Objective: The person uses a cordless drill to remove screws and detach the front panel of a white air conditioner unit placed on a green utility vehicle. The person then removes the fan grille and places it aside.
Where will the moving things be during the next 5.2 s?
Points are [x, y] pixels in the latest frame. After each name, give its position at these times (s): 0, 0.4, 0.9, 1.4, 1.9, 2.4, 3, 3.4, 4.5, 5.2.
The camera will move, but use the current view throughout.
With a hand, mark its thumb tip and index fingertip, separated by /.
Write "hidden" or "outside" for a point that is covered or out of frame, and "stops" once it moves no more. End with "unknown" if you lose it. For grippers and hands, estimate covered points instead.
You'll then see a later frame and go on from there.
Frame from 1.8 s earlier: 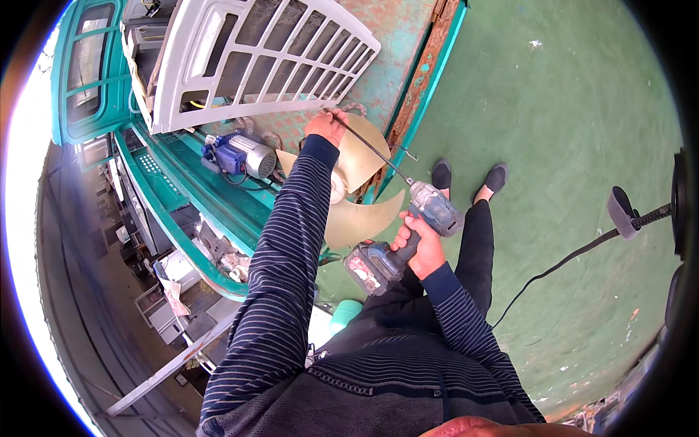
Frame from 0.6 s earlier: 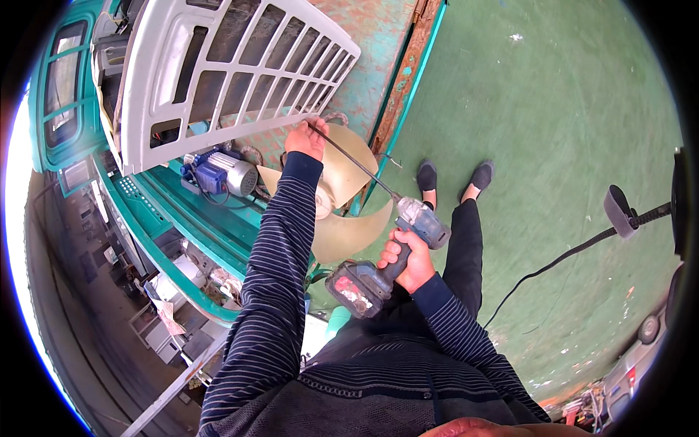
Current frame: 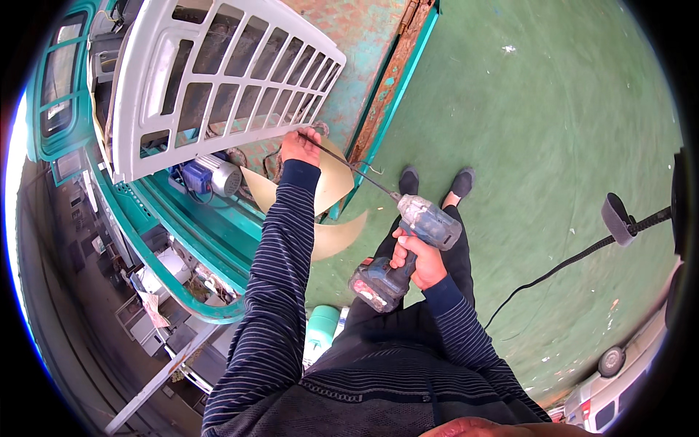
cordless impact drill: [413, 247] [471, 235] [541, 157] [562, 24] outside hidden hidden hidden hidden hidden
long screwdriver bit: [347, 164] [387, 148] [445, 63] outside outside hidden hidden hidden outside outside
grey metal plate: hidden hidden hidden hidden hidden outside outside outside [179, 8] [169, 3]
left hand: [294, 130]/[301, 130] [312, 117]/[318, 117] [362, 100]/[371, 96] [400, 54]/[406, 54] [353, 11]/[349, 18] [395, 16]/[398, 16] outside outside outside outside
right hand: [403, 239]/[398, 236] [463, 230]/[455, 225] [529, 154]/[517, 142] [547, 23]/[537, 20] outside unknown

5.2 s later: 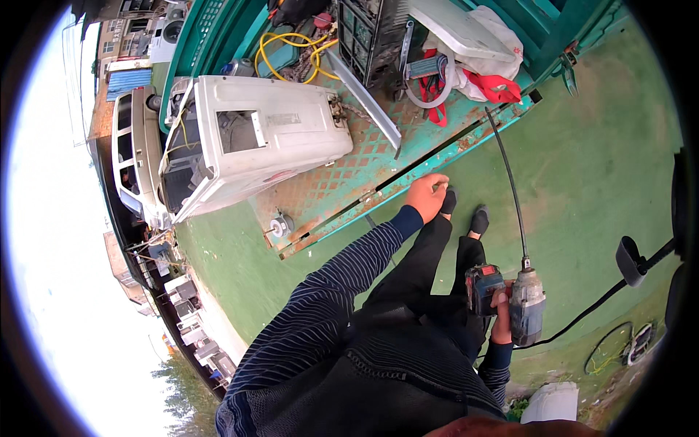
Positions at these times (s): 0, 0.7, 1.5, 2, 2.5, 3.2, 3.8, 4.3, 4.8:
cordless impact drill: [516, 302] [511, 262] [515, 258] [463, 261] [511, 223] [525, 244] [505, 237] [493, 246] [500, 248]
long screwdriver bit: [511, 178] [399, 130] [382, 118] [317, 148] [328, 137] [324, 179] [297, 196] [281, 198] [279, 200]
white air conditioner unit: [251, 140] [240, 139] [220, 170] [212, 204] [207, 217] [195, 231] stops
left hand: [441, 183]/[441, 177] [222, 161]/[198, 152] [210, 194]/[194, 179] [226, 278]/[202, 257] [230, 306]/[211, 300] [232, 292]/[227, 278] [215, 190]/[218, 181] [211, 193]/[212, 181] [206, 196]/[208, 184]
right hand: [500, 294]/[501, 284] [485, 266]/[485, 245] [484, 260]/[485, 232] [436, 269]/[435, 245] [483, 239]/[472, 217] [491, 273]/[482, 246] [477, 272]/[467, 238] [464, 276]/[453, 250] [467, 277]/[462, 262]

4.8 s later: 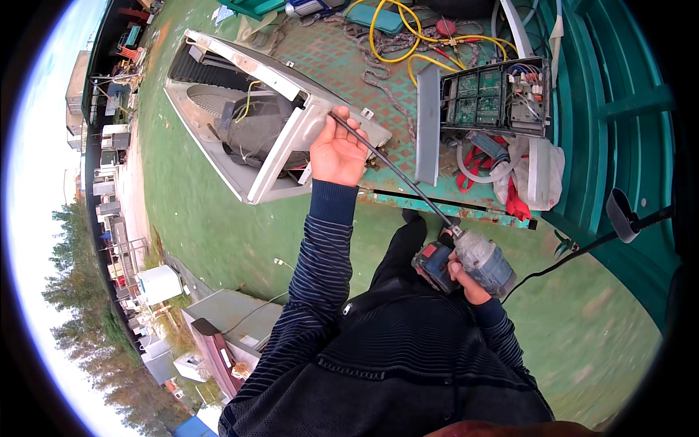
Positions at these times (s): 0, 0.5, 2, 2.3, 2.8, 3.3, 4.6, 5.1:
cordless impact drill: [474, 264] [489, 279] [488, 271] [484, 271] [504, 264] [520, 275] [494, 259] [469, 247]
long screwdriver bit: [391, 167] [384, 160] [420, 190] [408, 189] [436, 186] [447, 200] [412, 185] [414, 172]
left hand: [328, 117]/[337, 110] [332, 121]/[337, 119] [344, 121]/[350, 119] [339, 118]/[347, 115] [351, 128]/[355, 126] [348, 119]/[359, 121] [351, 154]/[356, 149] [359, 134]/[366, 128]
right hand: [452, 268]/[452, 260] [466, 282]/[473, 267] [466, 277]/[476, 252] [465, 284]/[471, 257] [485, 269]/[488, 252] [501, 284]/[501, 267] [480, 263]/[473, 253] [461, 247]/[455, 238]

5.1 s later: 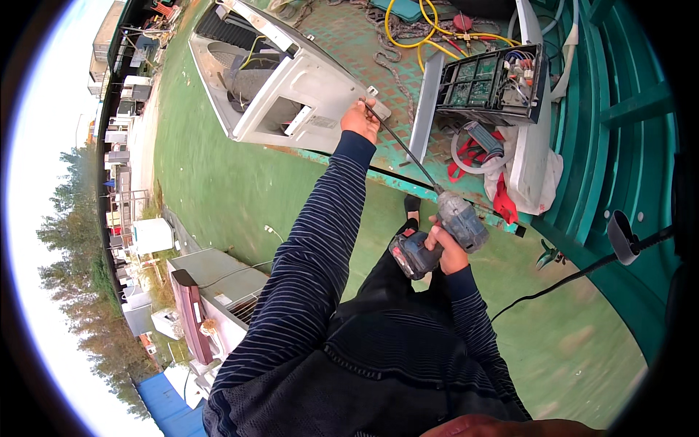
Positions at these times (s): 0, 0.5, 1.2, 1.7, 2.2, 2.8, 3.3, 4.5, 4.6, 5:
cordless impact drill: [446, 232] [449, 226] [455, 217] [449, 222] [488, 286] [468, 280] [419, 268] [399, 243] [400, 243] [405, 239]
long screwdriver bit: [402, 145] [393, 135] [400, 128] [397, 133] [441, 204] [416, 210] [382, 202] [376, 183] stops
left hand: [357, 103]/[366, 98] [354, 94]/[359, 91] [354, 93]/[360, 91] [350, 87]/[356, 91] [396, 154]/[404, 157] [378, 166]/[384, 169] [358, 164]/[360, 162] [352, 149]/[355, 148] stops

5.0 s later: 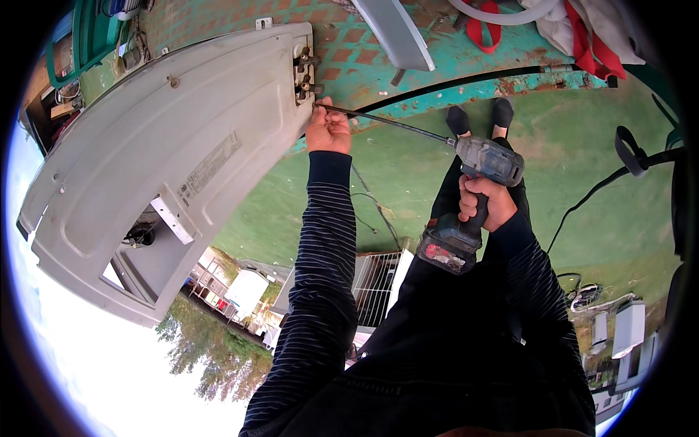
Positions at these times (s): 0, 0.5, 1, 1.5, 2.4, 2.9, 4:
cordless impact drill: [478, 188] [480, 188] [486, 184] [560, 230] [577, 223] [548, 210] [524, 191]
long screwdriver bit: [384, 120] [383, 121] [385, 124] [454, 137] [519, 85] [519, 85] [463, 129]
left hand: [317, 107]/[319, 102] [312, 107]/[322, 98] [315, 107]/[320, 105] [368, 109]/[376, 108] [434, 24]/[424, 8] [493, 93]/[505, 75] [468, 129]/[467, 131]
right hand: [471, 184]/[466, 187] [472, 186]/[465, 187] [477, 190]/[470, 185] [551, 242]/[548, 229] [573, 230]/[573, 220] [550, 219]/[555, 207] [524, 185]/[526, 173]

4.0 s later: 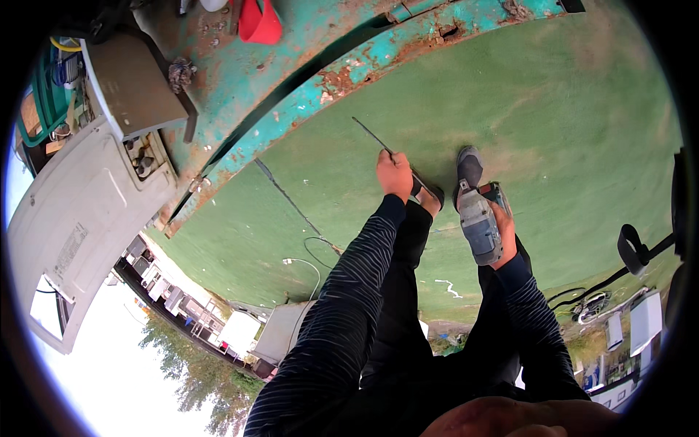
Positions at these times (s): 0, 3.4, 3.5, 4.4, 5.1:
cordless impact drill: [481, 224] [64, 309] stops

